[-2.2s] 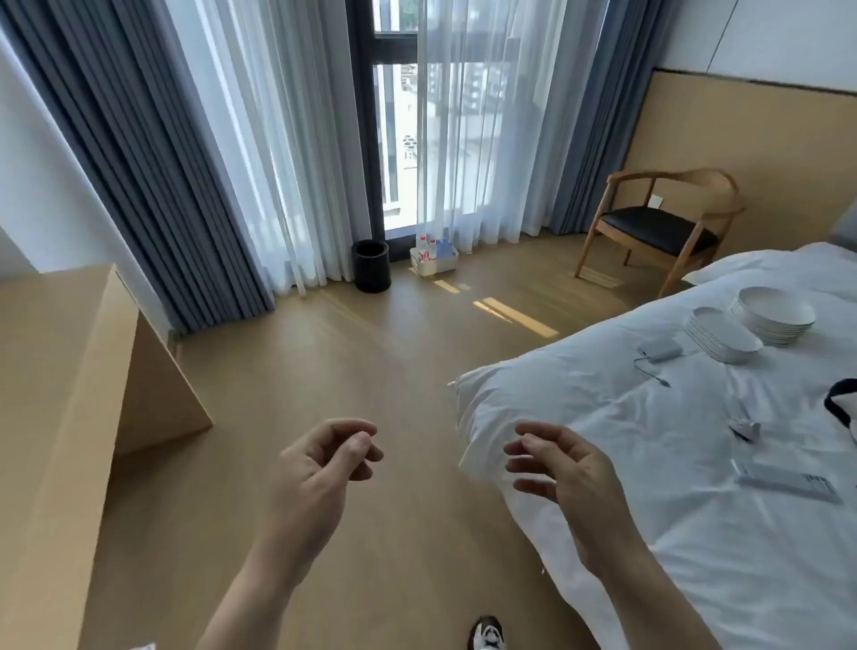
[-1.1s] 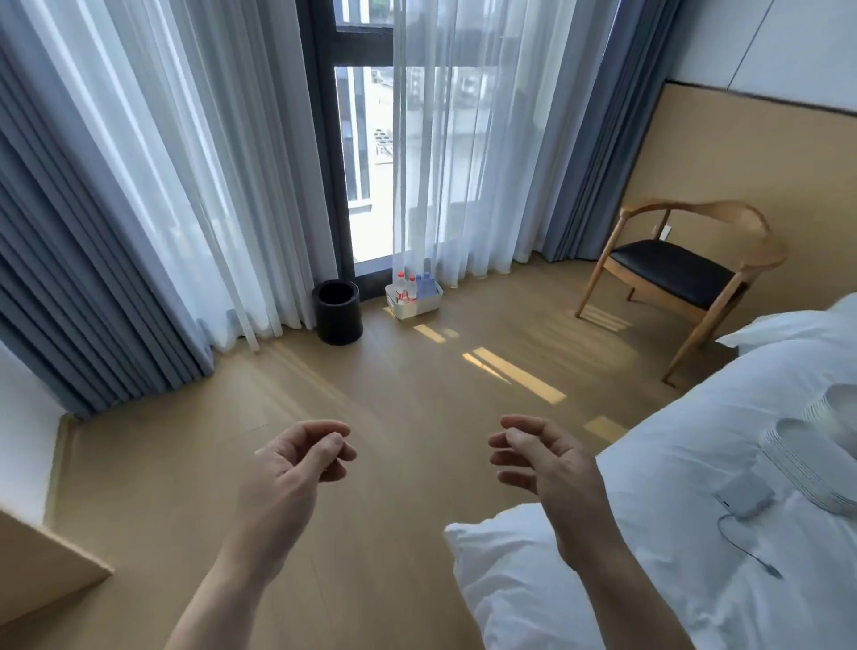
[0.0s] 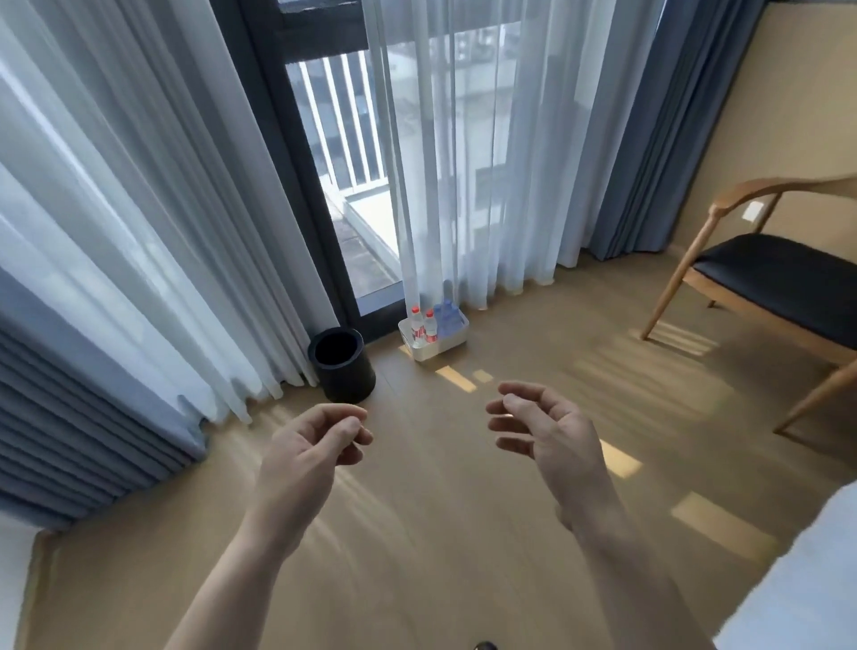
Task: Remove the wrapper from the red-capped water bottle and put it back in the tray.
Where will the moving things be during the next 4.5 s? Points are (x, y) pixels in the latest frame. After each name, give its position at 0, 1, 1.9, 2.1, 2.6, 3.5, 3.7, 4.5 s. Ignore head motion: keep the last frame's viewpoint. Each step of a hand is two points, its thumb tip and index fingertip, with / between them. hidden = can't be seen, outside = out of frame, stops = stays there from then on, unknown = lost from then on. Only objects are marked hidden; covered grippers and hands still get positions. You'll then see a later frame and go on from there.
red-capped clear water bottle: (416, 326) (416, 326) (416, 326) (416, 326) (416, 326) (402, 301) (408, 285) (427, 282)
red and white bottle wrapper: hidden hidden hidden hidden hidden (410, 301) (412, 283) (413, 286)
left hand: (351, 417)/(368, 417) (383, 208)/(392, 205) (418, 202)/(424, 198) (415, 244)/(420, 240) (418, 323)/(407, 320) (408, 303)/(402, 299) (412, 282)/(409, 286) (411, 284)/(409, 286)
right hand: (507, 398)/(494, 393) (452, 202)/(445, 200) (444, 197)/(442, 193) (440, 233)/(437, 229) (426, 287)/(423, 285) (419, 283)/(417, 282) (411, 279)/(406, 284) (425, 267)/(422, 275)

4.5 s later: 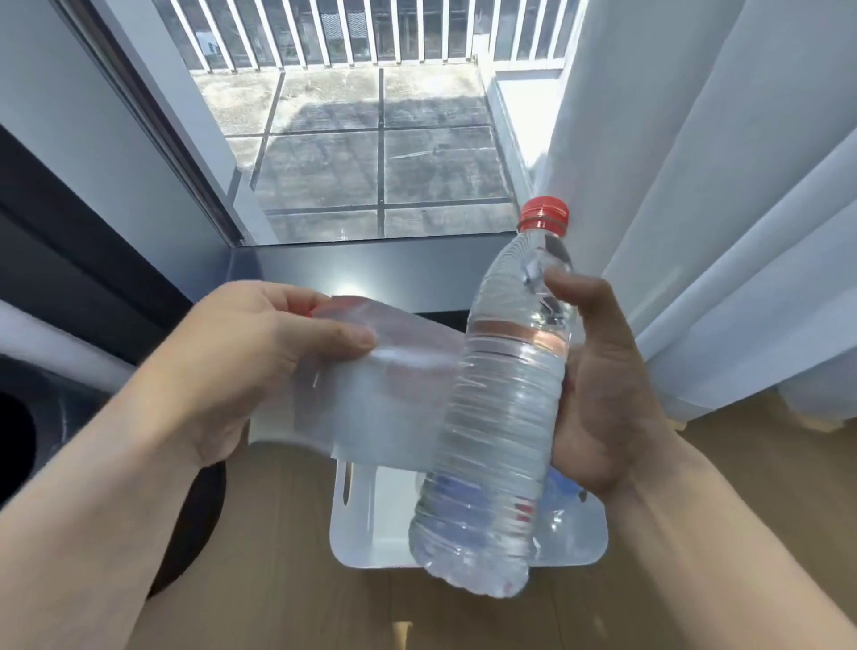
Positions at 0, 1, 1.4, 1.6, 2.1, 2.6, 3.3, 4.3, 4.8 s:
red-capped clear water bottle: (498, 402) (544, 363) (498, 351) (423, 359) (373, 399) (350, 432) stops
red-capped clear water bottle: (445, 487) (445, 487) (445, 487) (445, 487) (445, 487) (447, 471) (484, 396) (581, 390) (532, 378)
red and white bottle wrapper: (368, 389) (389, 488) (415, 507) stops
red and white bottle wrapper: hidden hidden hidden hidden hidden (427, 500) (417, 468) (474, 454) (441, 502)
left hand: (377, 355)/(373, 348) (400, 445)/(400, 415) (478, 443)/(471, 318) (483, 405)/(461, 282) (416, 427)/(384, 374) (368, 440)/(342, 389) (428, 420)/(468, 337) (436, 423)/(426, 418) (381, 548)/(381, 546)
right hand: (538, 270)/(493, 312) (557, 331)/(555, 309) (483, 344)/(489, 293) (408, 363)/(438, 291) (459, 490)/(431, 425) (466, 459)/(458, 456) (564, 315)/(554, 273) (660, 235)/(653, 307) (673, 264)/(680, 283)

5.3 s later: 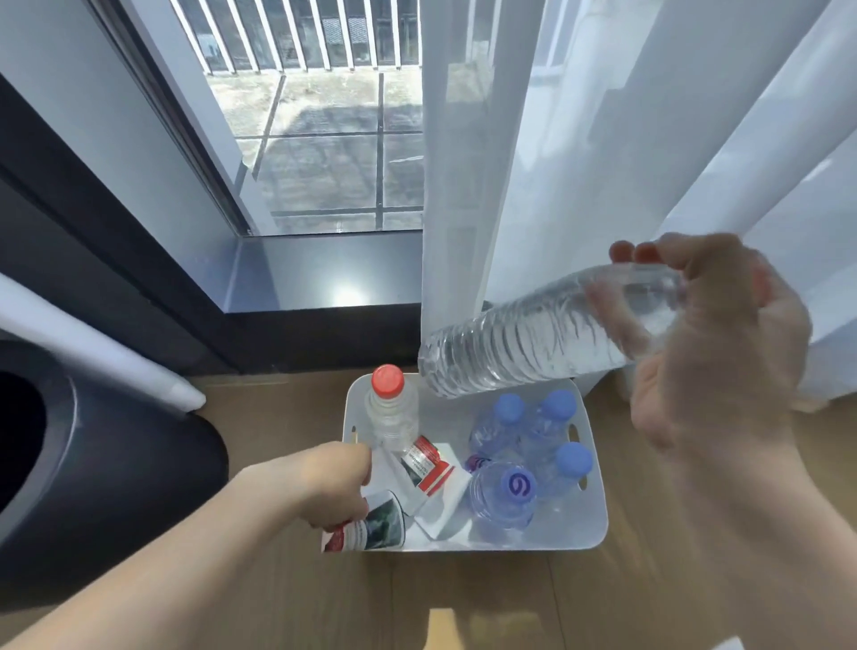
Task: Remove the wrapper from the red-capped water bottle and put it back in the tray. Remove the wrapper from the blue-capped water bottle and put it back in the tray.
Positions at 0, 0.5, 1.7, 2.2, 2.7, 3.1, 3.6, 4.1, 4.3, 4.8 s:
red-capped clear water bottle: (556, 331) (443, 401) (451, 416) stops
red and white bottle wrapper: (367, 525) (384, 502) (363, 525) stops
blue bottle with purple logo cap: (503, 496) (503, 496) (461, 479) (505, 457) (477, 499) (498, 579) stops
small blue-capped water bottle: (498, 425) (498, 425) (498, 425) (498, 425) (498, 425) (483, 422) (498, 395) (544, 391) (518, 454) (522, 526)
clear and blue bottle wrapper: hidden hidden hidden hidden hidden hidden hidden (510, 433) (497, 485) (495, 552)
left hand: (358, 495)/(360, 481) (357, 478)/(361, 464) (401, 423)/(393, 401) (413, 413)/(417, 388) (411, 422)/(406, 405) (406, 423)/(401, 405) (390, 403)/(395, 369) (555, 518)/(543, 377) (485, 391)/(522, 411) (451, 464)/(472, 470)
right hand: (651, 242)/(658, 250) (427, 353)/(442, 351) (479, 437)/(502, 433) (556, 432)/(595, 422) (504, 486)/(511, 469) (496, 414)/(516, 380) (531, 346)/(540, 329) (701, 229)/(614, 255) (704, 205)/(607, 235) (649, 200)/(650, 285)

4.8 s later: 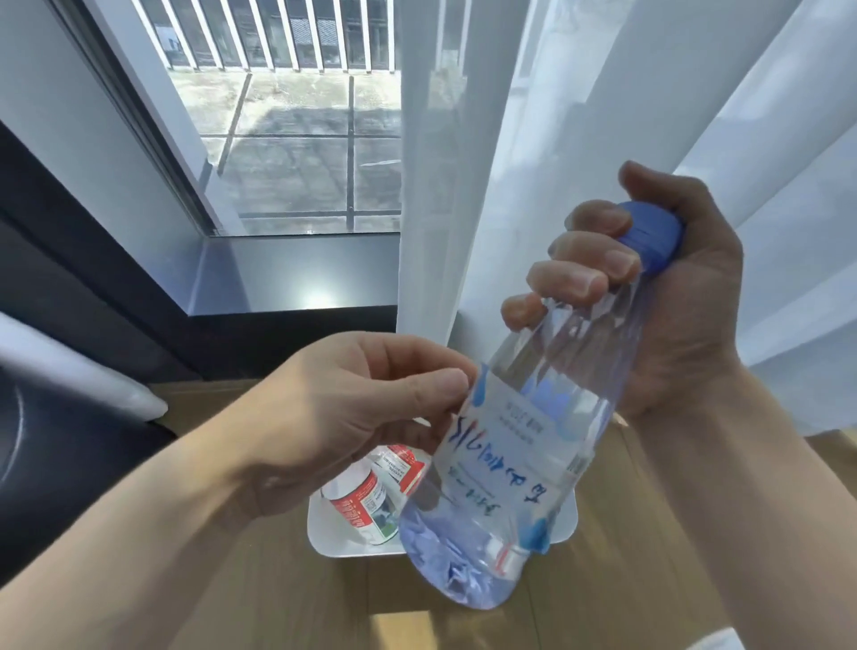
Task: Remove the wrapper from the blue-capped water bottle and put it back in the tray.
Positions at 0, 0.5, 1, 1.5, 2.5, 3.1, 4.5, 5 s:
small blue-capped water bottle: (542, 409) (565, 374) (531, 415) (503, 407) (487, 398) stops
small blue-capped water bottle: (537, 398) (537, 398) (537, 398) (539, 401) (544, 409) (640, 231) (530, 365) (517, 397)
clear and blue bottle wrapper: (512, 456) hidden (383, 520) (435, 516) stops
clear and blue bottle wrapper: hidden hidden hidden hidden hidden (559, 275) (383, 484) (398, 500)
left hand: (470, 394)/(483, 405) (391, 370)/(400, 378) (364, 474)/(370, 471) (380, 439)/(379, 425) (408, 431)/(403, 405) (460, 309)/(473, 322) (330, 457)/(347, 461) (378, 399)/(373, 369)
right hand: (626, 175)/(628, 238) (571, 208)/(604, 240) (505, 336)/(535, 340) (492, 368)/(492, 353) (548, 411)/(557, 370) (738, 144)/(712, 140) (537, 352)/(528, 317) (530, 408)/(539, 380)

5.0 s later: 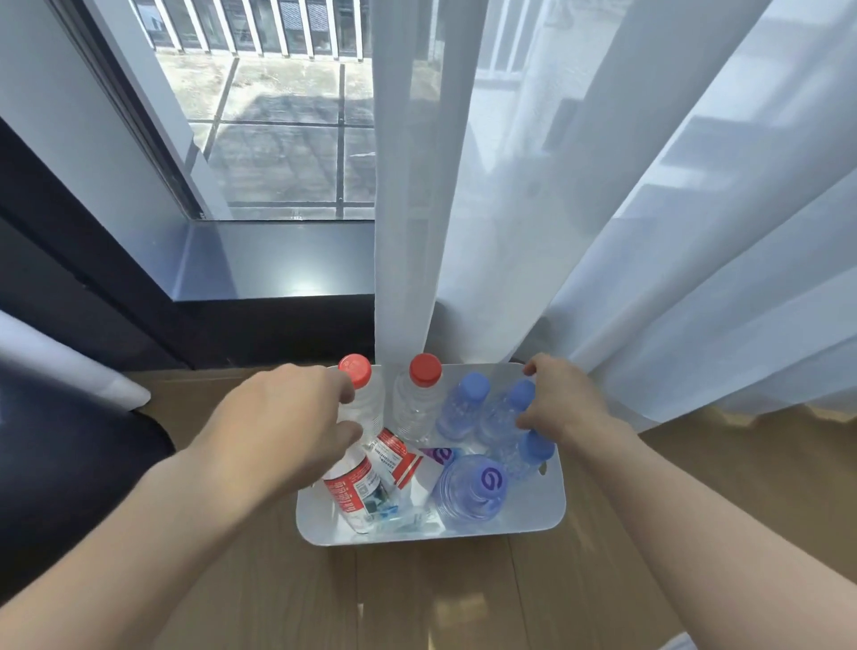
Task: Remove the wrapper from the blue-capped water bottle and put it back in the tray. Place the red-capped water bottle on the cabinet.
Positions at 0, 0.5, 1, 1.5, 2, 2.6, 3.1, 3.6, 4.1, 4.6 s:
red-capped clear water bottle: (360, 391) (360, 391) (360, 391) (360, 391) (360, 391) (360, 391) (344, 391) (355, 374) hidden hidden
small blue-capped water bottle: (506, 413) (500, 429) (500, 429) (500, 429) (500, 429) (500, 429) (500, 429) hidden hidden hidden
small blue-capped water bottle: (526, 453) (525, 455) (647, 433) (639, 342) (562, 334) (524, 427) (517, 469) (517, 469) hidden hidden
clear and blue bottle wrapper: hidden hidden (590, 450) (602, 383) (362, 381) (346, 481) (369, 494) (369, 494) hidden hidden
left hand: (366, 409)/(361, 377) (371, 385)/(362, 361) (456, 394)/(465, 382) (544, 382)/(553, 338) (385, 419)/(377, 366) (312, 446)/(324, 444) (377, 436)/(353, 358) (391, 390)/(360, 359) unknown
right hand: (518, 414)/(527, 386) (556, 436)/(537, 419) (630, 394)/(611, 330) (718, 150)/(638, 150) (557, 245)/(568, 211) (533, 422)/(510, 388) (469, 397)/(475, 376) (411, 408)/(419, 360) unknown

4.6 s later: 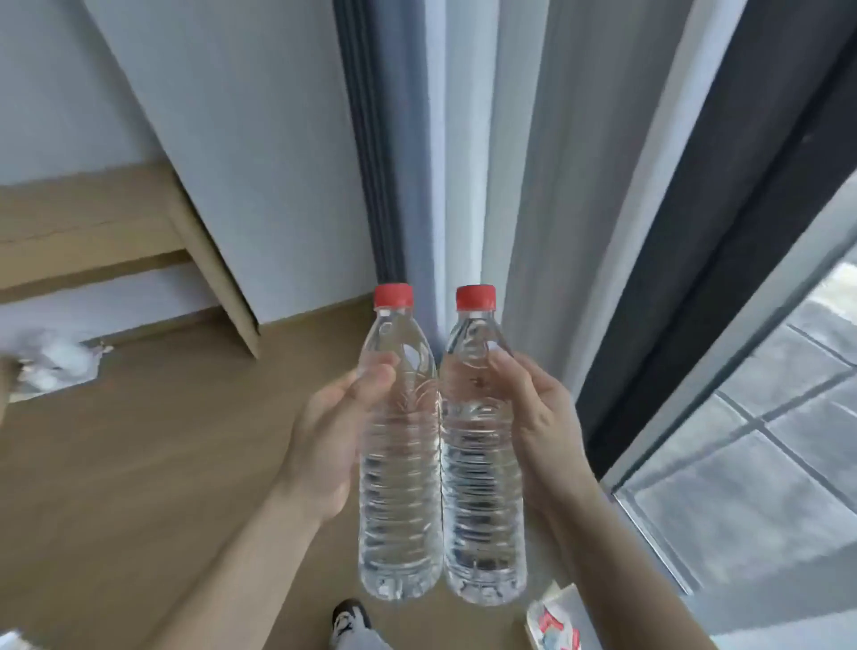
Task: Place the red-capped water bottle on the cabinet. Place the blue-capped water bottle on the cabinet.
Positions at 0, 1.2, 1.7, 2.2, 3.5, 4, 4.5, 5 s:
red-capped clear water bottle: (399, 449) outside outside outside outside outside outside hidden
red-capped clear water bottle: (481, 449) outside outside outside outside outside outside hidden
left hand: (395, 382)/(406, 370) outside outside outside outside outside outside (33, 113)/(26, 109)
right hand: (490, 354)/(462, 369) outside outside outside outside outside outside (36, 122)/(40, 123)

